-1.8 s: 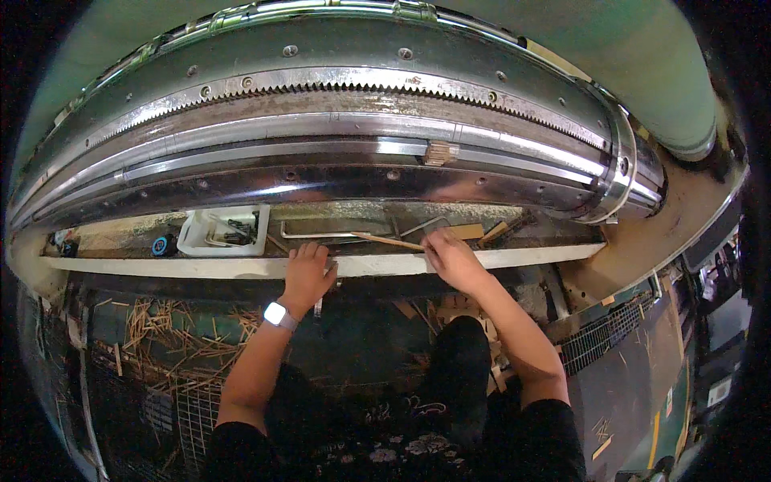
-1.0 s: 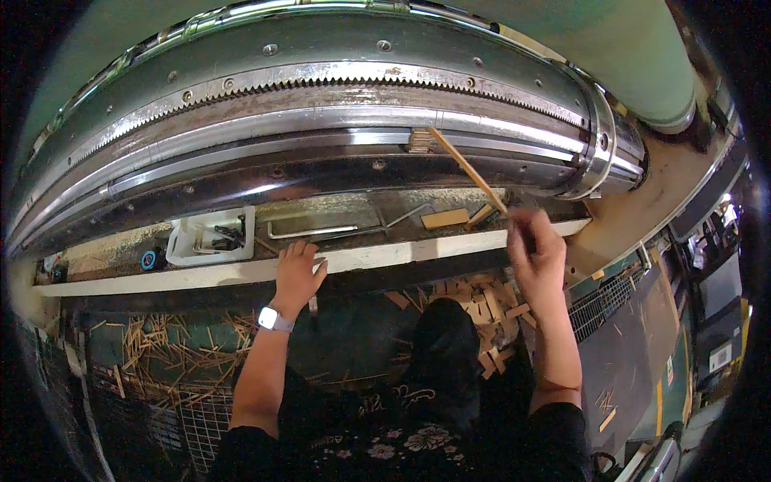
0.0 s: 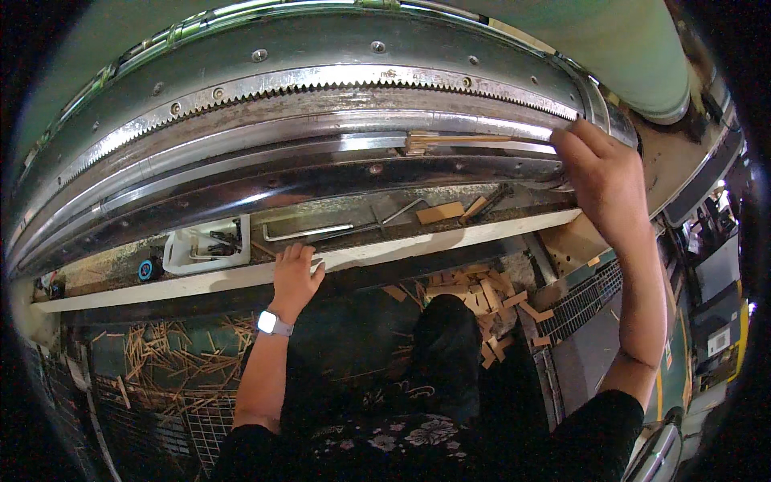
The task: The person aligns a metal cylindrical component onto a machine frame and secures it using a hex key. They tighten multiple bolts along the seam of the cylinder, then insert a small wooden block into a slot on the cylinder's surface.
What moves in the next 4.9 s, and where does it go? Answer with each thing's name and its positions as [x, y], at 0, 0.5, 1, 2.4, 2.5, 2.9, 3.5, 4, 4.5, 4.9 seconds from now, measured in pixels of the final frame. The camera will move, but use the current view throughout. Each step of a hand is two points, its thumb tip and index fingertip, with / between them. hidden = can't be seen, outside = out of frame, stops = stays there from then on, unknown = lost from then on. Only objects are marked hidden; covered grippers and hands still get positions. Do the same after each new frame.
thin wooden stick: [494, 141] [473, 140] [464, 135] [435, 132] [433, 132] [437, 140] [434, 136] [434, 136] [462, 154] [458, 149]
left hand: [320, 264]/[311, 252] [319, 264]/[310, 251] [320, 263]/[312, 251] [372, 180]/[373, 157] [372, 179]/[373, 158] [372, 176]/[371, 159] [372, 174]/[366, 159] [375, 169]/[366, 158] [376, 175]/[373, 160] [387, 171]/[392, 154]
right hand: [574, 161]/[561, 143] [518, 159]/[505, 140] [498, 157]/[488, 145] [471, 149]/[455, 134] [469, 147]/[455, 133] [471, 157]/[461, 142] [467, 154]/[456, 135] [467, 162]/[461, 143] [493, 166]/[483, 152] [483, 170]/[478, 152]

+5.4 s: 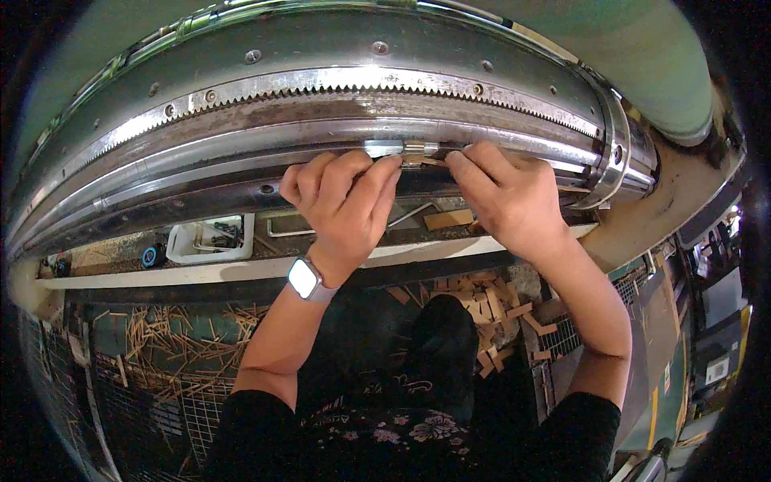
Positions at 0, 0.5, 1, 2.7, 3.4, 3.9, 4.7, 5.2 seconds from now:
thin wooden stick: [442, 163] [452, 160] [448, 160] [423, 167] [454, 164] [462, 168] [453, 144] [425, 146]
right hand: [471, 184]/[461, 161] [479, 191]/[472, 161] [474, 185]/[468, 163] [460, 197]/[453, 174] [475, 201]/[473, 170] [483, 194]/[484, 179] [484, 160]/[484, 151] [464, 159]/[461, 148]

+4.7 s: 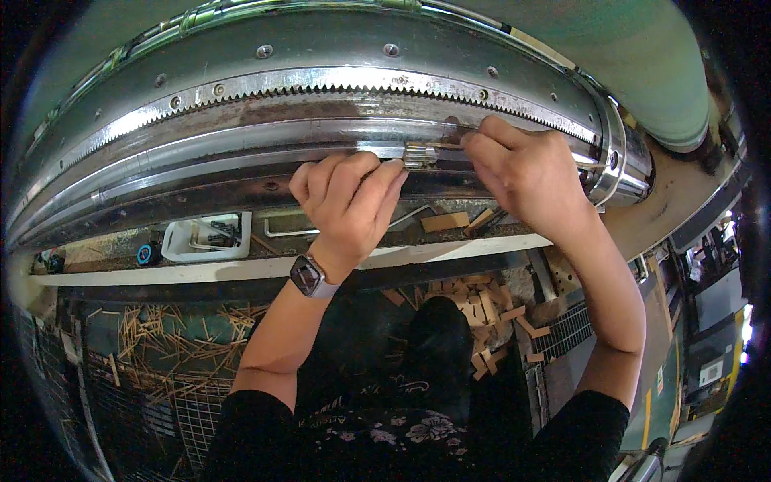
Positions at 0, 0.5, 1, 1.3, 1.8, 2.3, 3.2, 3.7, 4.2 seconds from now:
thin wooden stick: [455, 147] [429, 148] [423, 147] [463, 156] [402, 182] [340, 169] hidden hidden hidden
left hand: [396, 177]/[397, 166] [397, 175]/[394, 167] [391, 176]/[389, 169] [372, 195]/[366, 193] [325, 252]/[321, 242] [278, 231]/[270, 206] [313, 261]/[312, 241] [342, 262]/[340, 243] [354, 255]/[350, 253]
right hand: [485, 163]/[486, 154] [466, 162]/[463, 150] [465, 161]/[461, 150] [488, 176]/[485, 165] [431, 200]/[427, 187] [377, 190]/[367, 176] [400, 277]/[396, 264] [609, 182]/[610, 181] [627, 179]/[609, 175]

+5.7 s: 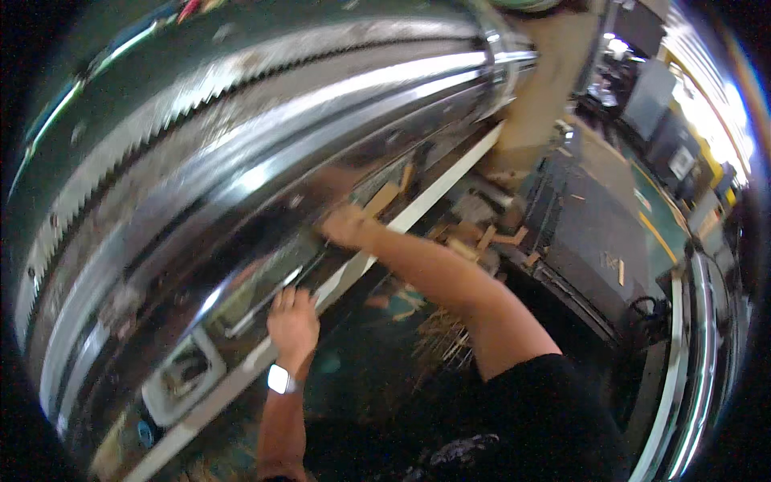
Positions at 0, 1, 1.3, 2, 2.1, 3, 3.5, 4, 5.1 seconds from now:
long steel hex key: hidden [505, 159] [576, 51] [588, 90] [584, 70] [555, 39] [537, 24] [548, 41] [563, 99]
large steel cylinder with serrated blade: [205, 163] [205, 163] [205, 163] [205, 163] [205, 163] [242, 136] [305, 130] [328, 96] [405, 54]
left hand: [314, 297]/[306, 295] [299, 303]/[283, 312] [306, 308]/[289, 316] [312, 300]/[297, 309] [311, 299]/[294, 306] [306, 294]/[289, 302] [307, 309]/[293, 313] [311, 307]/[300, 307] [489, 196]/[476, 185]
right hand: [338, 231]/[336, 227] [498, 171]/[492, 163] [571, 56]/[555, 43] [581, 89]/[566, 76] [578, 70]/[561, 61] [552, 3]/[544, 13] [561, 25]/[552, 26] [578, 59]/[564, 61] [569, 101]/[569, 108]

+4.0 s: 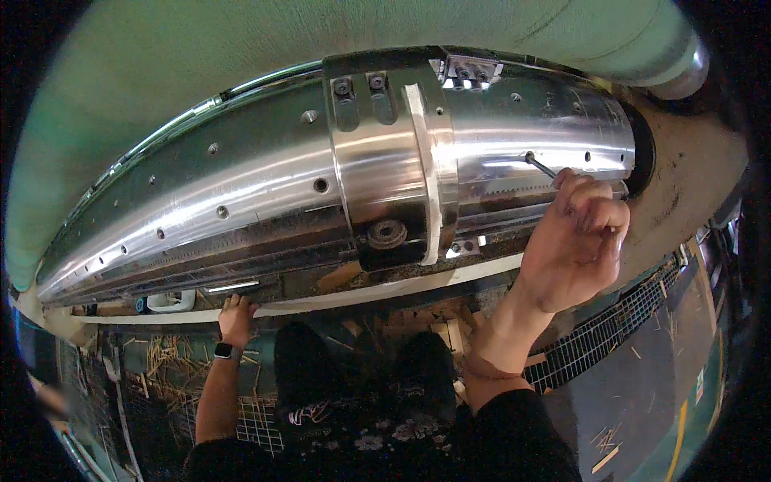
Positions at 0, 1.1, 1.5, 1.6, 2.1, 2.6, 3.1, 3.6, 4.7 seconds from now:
long steel hex key: [554, 176] [590, 274] [561, 287] [525, 225] [503, 246] [503, 193] [485, 169] [468, 150] [455, 104]
large steel cylinder with serrated blade: [265, 181] [219, 211] stops
left hand: [254, 307]/[246, 303] [359, 338]/[355, 321] [425, 321]/[434, 293] [461, 297]/[470, 270] [444, 242]/[456, 219] [434, 208]/[451, 178] [437, 200]/[450, 164] [427, 174]/[395, 157] [420, 156]/[408, 149]
right hand: [618, 241]/[591, 228] [604, 282]/[592, 294] [490, 319]/[476, 283] [455, 291]/[442, 261] [486, 275]/[496, 219] [536, 185]/[495, 180] [503, 154]/[484, 159] [487, 118]/[474, 128] unknown

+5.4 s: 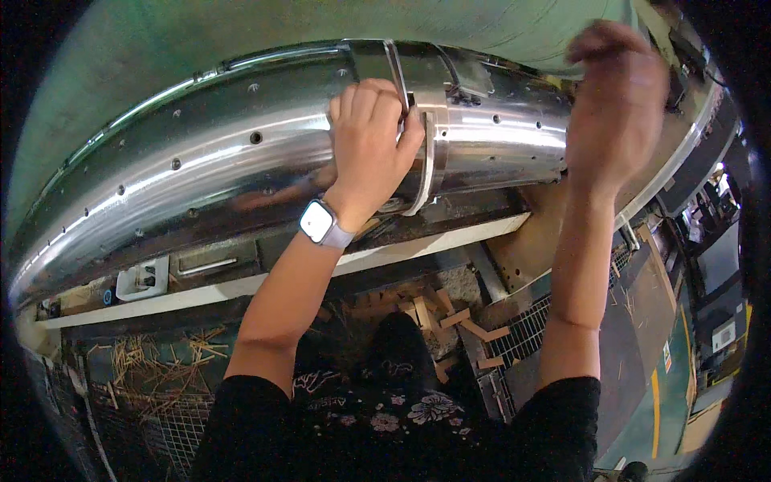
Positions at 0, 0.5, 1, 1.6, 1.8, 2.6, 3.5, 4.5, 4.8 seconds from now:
long steel hex key: [396, 72] [475, 158] [455, 142] [456, 126] [443, 120] [455, 123] [435, 124] [458, 110] [458, 108]
left hand: [414, 116]/[403, 106] [432, 158]/[414, 133] [412, 149]/[378, 121] [413, 144]/[379, 120] [400, 147]/[368, 123] [409, 140]/[374, 122] [392, 144]/[373, 120] [403, 136]/[377, 118] [402, 137]/[374, 120]
right hand: [583, 50]/[567, 9] [513, 155]/[497, 145] [503, 138]/[483, 132] [490, 106]/[475, 106] [457, 100]/[447, 102] [484, 102]/[469, 104] [435, 113]/[430, 115] [617, 62]/outside [675, 195]/[664, 136]

